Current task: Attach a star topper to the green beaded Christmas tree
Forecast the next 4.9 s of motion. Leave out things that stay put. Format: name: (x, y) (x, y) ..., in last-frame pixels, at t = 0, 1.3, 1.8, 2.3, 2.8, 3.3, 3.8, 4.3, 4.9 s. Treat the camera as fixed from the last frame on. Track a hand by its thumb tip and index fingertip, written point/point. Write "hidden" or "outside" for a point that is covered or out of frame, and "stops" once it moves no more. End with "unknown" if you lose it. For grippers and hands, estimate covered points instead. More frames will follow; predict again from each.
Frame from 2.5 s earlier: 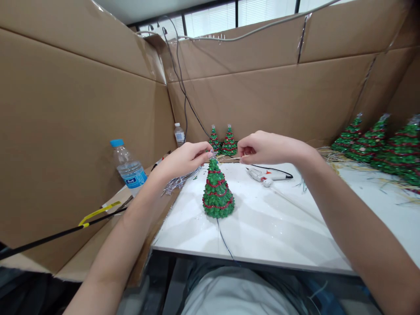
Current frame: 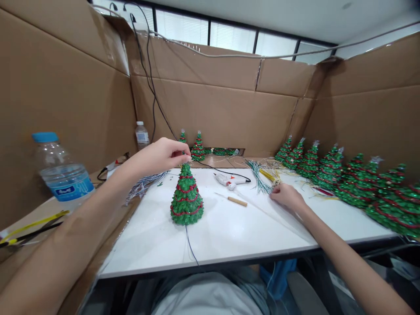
right hand: (273, 197)/(273, 198) (275, 192)/(271, 189) (273, 186)/(273, 188) (273, 186)/(273, 192) (271, 186)/(273, 193) (271, 186)/(271, 188) stops

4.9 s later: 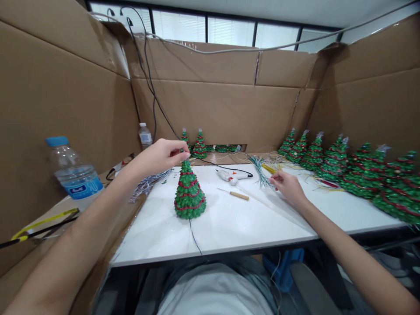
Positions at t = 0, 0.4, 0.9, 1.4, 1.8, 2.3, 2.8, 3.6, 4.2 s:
right hand: (270, 180)/(272, 182) (269, 180)/(273, 182) (270, 180)/(273, 183) (270, 181)/(269, 180) (270, 185)/(264, 183) (267, 192)/(263, 193) (265, 188)/(264, 190) (270, 181)/(268, 179) (271, 181)/(269, 180)

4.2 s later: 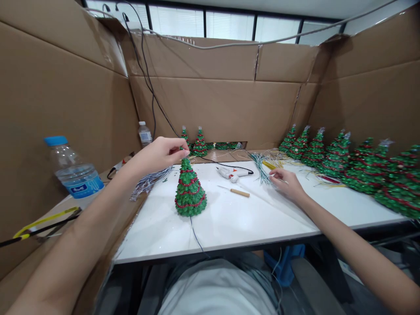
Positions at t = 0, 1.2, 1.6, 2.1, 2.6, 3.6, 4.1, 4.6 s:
green and white wire with connector: (273, 176) (279, 169) (280, 168) (281, 171) (285, 164) (258, 99) (261, 99) (240, 134)
left hand: (189, 154)/(185, 158) (188, 155)/(185, 158) (189, 155)/(185, 158) (188, 155)/(185, 159) (188, 154)/(185, 159) (185, 148)/(192, 150) (195, 157)/(197, 167) (192, 157)/(188, 165)
right hand: (272, 178)/(270, 177) (277, 168)/(273, 170) (277, 167)/(274, 170) (274, 172)/(271, 171) (276, 164)/(273, 170) (202, 111)/(196, 129) (212, 96)/(197, 110) (191, 143)/(202, 153)

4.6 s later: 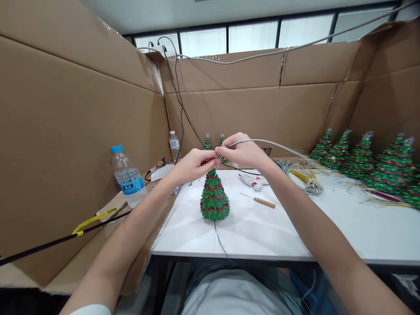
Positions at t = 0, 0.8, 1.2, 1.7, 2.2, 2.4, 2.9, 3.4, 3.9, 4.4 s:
green and white wire with connector: (266, 142) (281, 180) (277, 168) (281, 175) (278, 174) (276, 175) (276, 168) (274, 171) (269, 179) (259, 188)
left hand: (219, 163)/(214, 170) (215, 165)/(212, 169) (214, 165)/(209, 171) (212, 165)/(210, 170) (213, 165)/(210, 169) (213, 164)/(211, 169) (216, 162)/(214, 167) (218, 163)/(215, 168) (213, 156)/(213, 155) (212, 160)/(212, 162)
right hand: (218, 150)/(228, 159) (224, 157)/(228, 164) (224, 155)/(228, 161) (226, 156)/(228, 162) (225, 155)/(228, 162) (222, 155)/(228, 164) (221, 154)/(227, 162) (221, 158)/(224, 164) (223, 165)/(225, 171) (223, 168)/(224, 171)

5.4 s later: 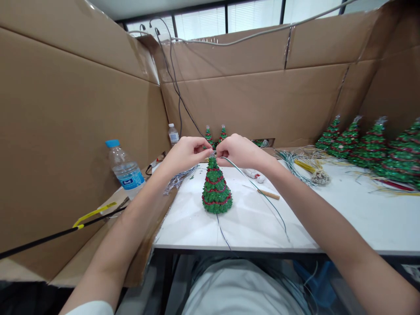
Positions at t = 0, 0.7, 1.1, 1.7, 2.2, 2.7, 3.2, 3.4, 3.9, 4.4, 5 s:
green and white wire with connector: (257, 187) (253, 189) (256, 192) (256, 192) (257, 198) (248, 196) (243, 202) (246, 199) (256, 196) (254, 204) (257, 204)

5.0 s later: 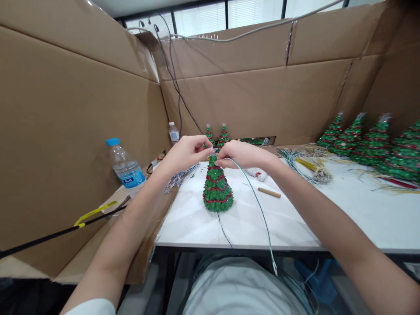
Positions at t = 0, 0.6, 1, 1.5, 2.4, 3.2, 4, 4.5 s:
green and white wire with connector: (259, 202) (249, 202) (253, 198) (258, 196) (253, 197) (274, 177) (259, 155) (256, 153)
right hand: (220, 165)/(230, 167) (223, 165)/(230, 168) (218, 164)/(230, 166) (221, 163)/(231, 163) (223, 165)/(231, 166) (219, 159)/(230, 162) (221, 159)/(232, 159) (218, 153)/(230, 156)

